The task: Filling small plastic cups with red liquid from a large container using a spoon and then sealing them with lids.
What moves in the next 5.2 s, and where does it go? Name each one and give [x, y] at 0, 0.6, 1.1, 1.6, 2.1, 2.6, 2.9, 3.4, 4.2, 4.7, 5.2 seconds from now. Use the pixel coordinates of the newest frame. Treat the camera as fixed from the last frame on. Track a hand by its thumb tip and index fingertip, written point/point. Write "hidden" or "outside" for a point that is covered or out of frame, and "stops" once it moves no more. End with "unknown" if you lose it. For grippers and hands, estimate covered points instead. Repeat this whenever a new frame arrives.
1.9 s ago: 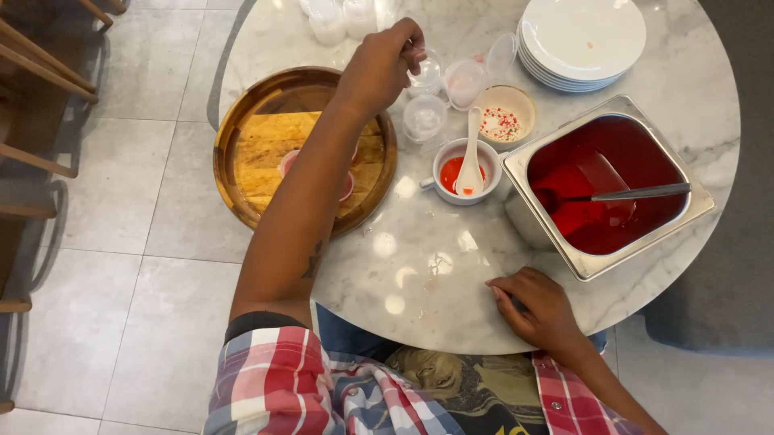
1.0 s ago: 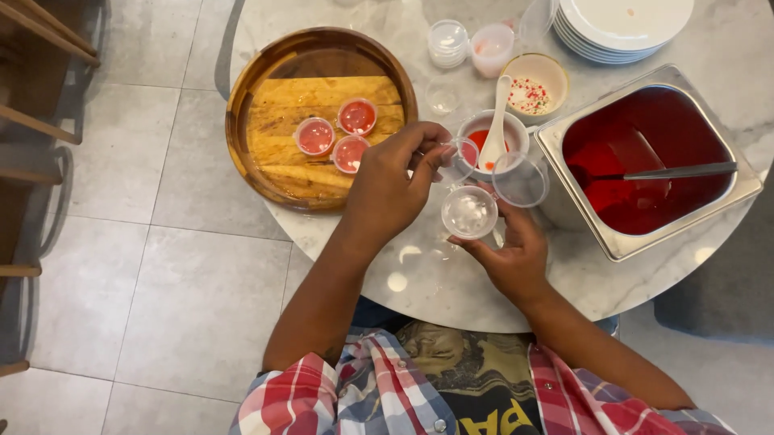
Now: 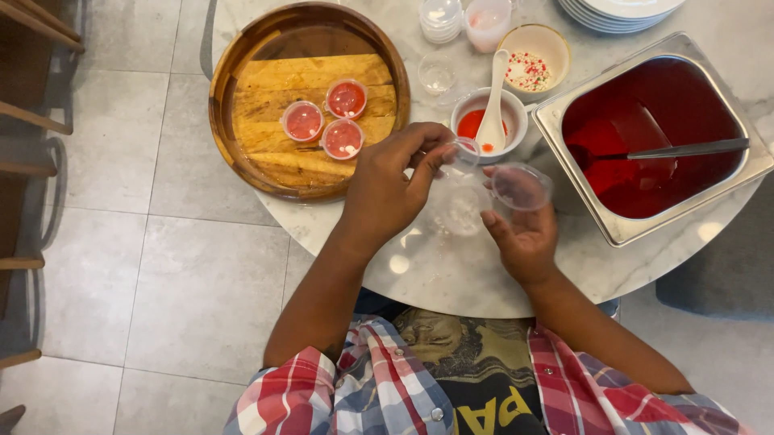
clear plastic cup with hinged lid: [466, 211] [472, 222] [479, 230] [472, 229] [471, 234] [477, 234] [478, 231] [481, 235] [470, 161] [462, 149] [464, 149]
clear plastic cup with hinged lid: [460, 201] [456, 200] [439, 69] [407, 35] stops
left hand: [452, 148]/[450, 136] [450, 164]/[444, 151] [395, 19]/[388, 27] [425, 92]/[413, 67] [470, 245]/[484, 207] [489, 272]/[494, 204] [503, 262]/[493, 196] [494, 259]/[498, 211] [518, 173]/[499, 151] [506, 147]/[504, 142] [499, 142]/[490, 133]
right hand: [484, 212]/[505, 165] [515, 193]/[511, 186] [520, 200]/[519, 195] [508, 206]/[504, 198] [499, 209]/[504, 189] [505, 210]/[511, 192] [502, 207]/[507, 199] [508, 208]/[511, 200] [503, 230]/[512, 205] [504, 228]/[501, 214] [500, 227]/[491, 219]

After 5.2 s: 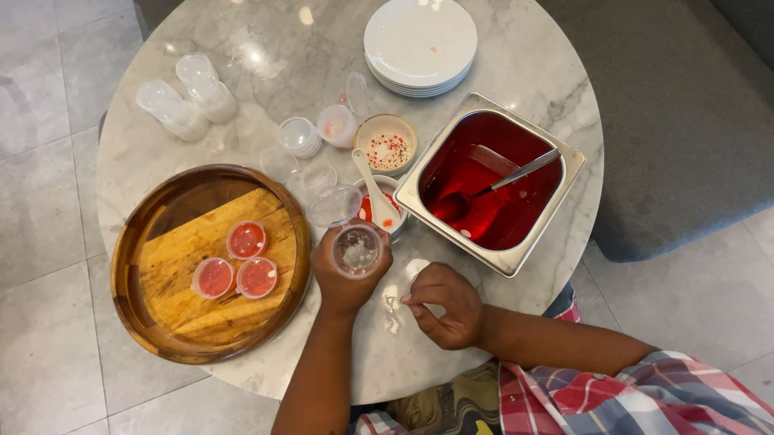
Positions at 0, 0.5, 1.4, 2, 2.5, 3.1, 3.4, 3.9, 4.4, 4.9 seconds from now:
long metal spoon: [499, 184] [499, 184] [499, 184] [499, 184] [511, 178] [501, 180] [496, 172] [481, 163] [491, 140] [504, 157]
left hand: [383, 231]/[370, 230] [385, 234]/[367, 231] [399, 238]/[372, 238] [392, 245]/[372, 235] stops
right hand: [416, 305]/[405, 302] [414, 306]/[403, 305] [412, 306]/[400, 306] [494, 355]/[489, 347] [552, 162]/[545, 135] [534, 172]/[524, 157] [539, 159]/[518, 144] [531, 158]/[490, 146] [536, 114]/[499, 109] [538, 150]/[509, 137]

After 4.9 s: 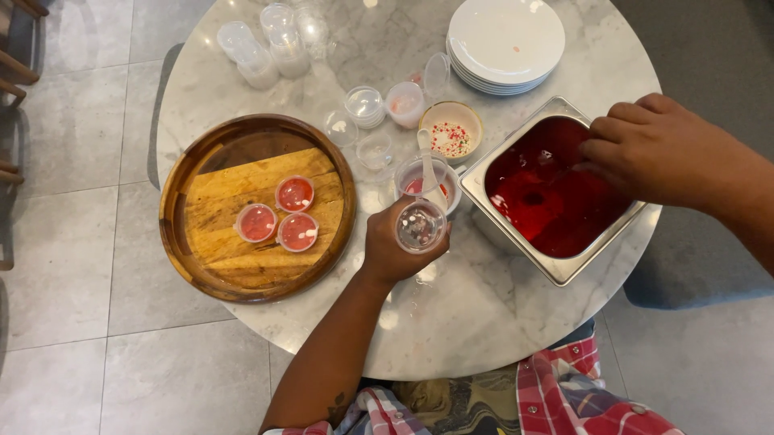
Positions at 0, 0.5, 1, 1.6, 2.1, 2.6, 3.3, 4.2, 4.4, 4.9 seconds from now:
clear plastic cup with hinged lid: [420, 226] [419, 226] [419, 227] [420, 228] [422, 230] [425, 230] [423, 225] [427, 216] [437, 218] [441, 214]
long metal spoon: [573, 170] [577, 194] [586, 171] [572, 154] [586, 186] [584, 172] [561, 177] [589, 197] [596, 198] [610, 186]
left hand: [448, 229]/[427, 209] [449, 230]/[426, 207] [448, 228]/[427, 212] [450, 230]/[427, 211] [451, 231]/[429, 210] [453, 231]/[431, 212] [454, 227]/[430, 205] [464, 234]/[419, 202] [470, 246]/[444, 205] [472, 241]/[449, 200]
right hand: [612, 171]/[584, 152] [591, 205]/[584, 183] [623, 173]/[624, 146] [639, 146]/[581, 131] [613, 184]/[593, 165] [623, 165]/[617, 143] [593, 173]/[576, 159] [621, 197]/[611, 174] [635, 194]/[619, 174] [652, 178]/[646, 154]

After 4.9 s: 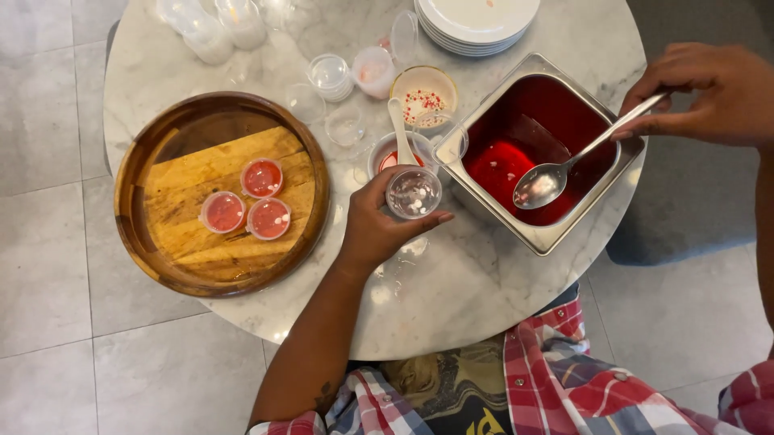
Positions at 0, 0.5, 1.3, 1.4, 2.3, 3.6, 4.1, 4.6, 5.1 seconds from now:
clear plastic cup with hinged lid: [414, 193] [413, 195] [417, 207] [418, 206] [414, 208] stops
long metal spoon: [589, 150] [587, 132] [521, 138] [515, 141] [505, 183] [572, 143] [585, 134] [597, 126] [561, 137]
left hand: [448, 219]/[422, 177] [446, 216]/[416, 176] [450, 223]/[414, 189] stops
right hand: [631, 139]/[625, 114] [633, 128]/[633, 98] [569, 139]/[574, 97] [564, 145]/[569, 99] [538, 178]/[563, 164] [633, 161]/[625, 143] unknown

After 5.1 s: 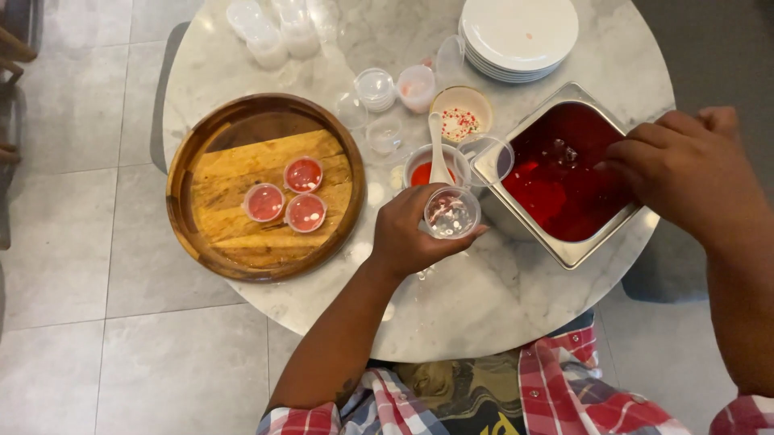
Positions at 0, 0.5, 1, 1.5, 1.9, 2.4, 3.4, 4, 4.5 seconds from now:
long metal spoon: [593, 160] [588, 197] [615, 183] [624, 174] [605, 156] [603, 148] [596, 152] [591, 173] [583, 194]
right hand: [629, 167]/[614, 153] [612, 204]/[610, 179] [656, 185]/[659, 163] [667, 177]/[672, 158] [639, 164]/[653, 135] [624, 143]/[635, 128] [617, 138]/[616, 125] [623, 170]/[614, 148] [607, 187]/[614, 161]

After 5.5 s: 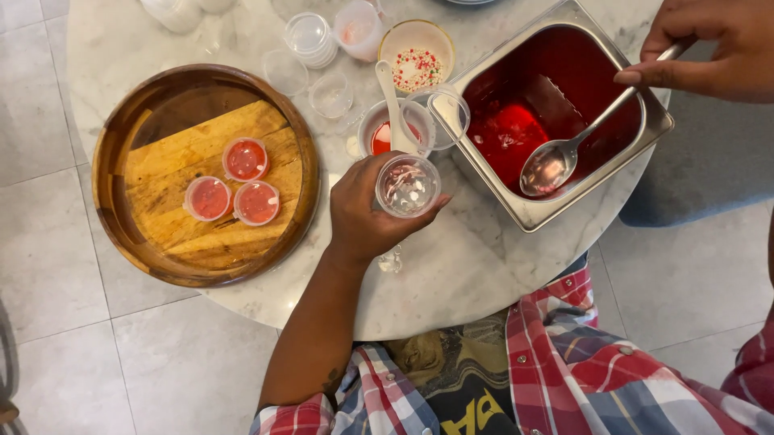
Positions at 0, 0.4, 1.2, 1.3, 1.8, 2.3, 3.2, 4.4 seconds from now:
long metal spoon: [601, 118] [585, 105] [563, 82] [561, 82] [552, 88] [554, 90] [545, 117] hidden
right hand: [636, 84]/[647, 69] [617, 85]/[633, 56] [586, 64]/[607, 39] [585, 63]/[604, 40] [574, 66]/[606, 43] [571, 68]/[594, 39] [553, 98]/[567, 73] unknown

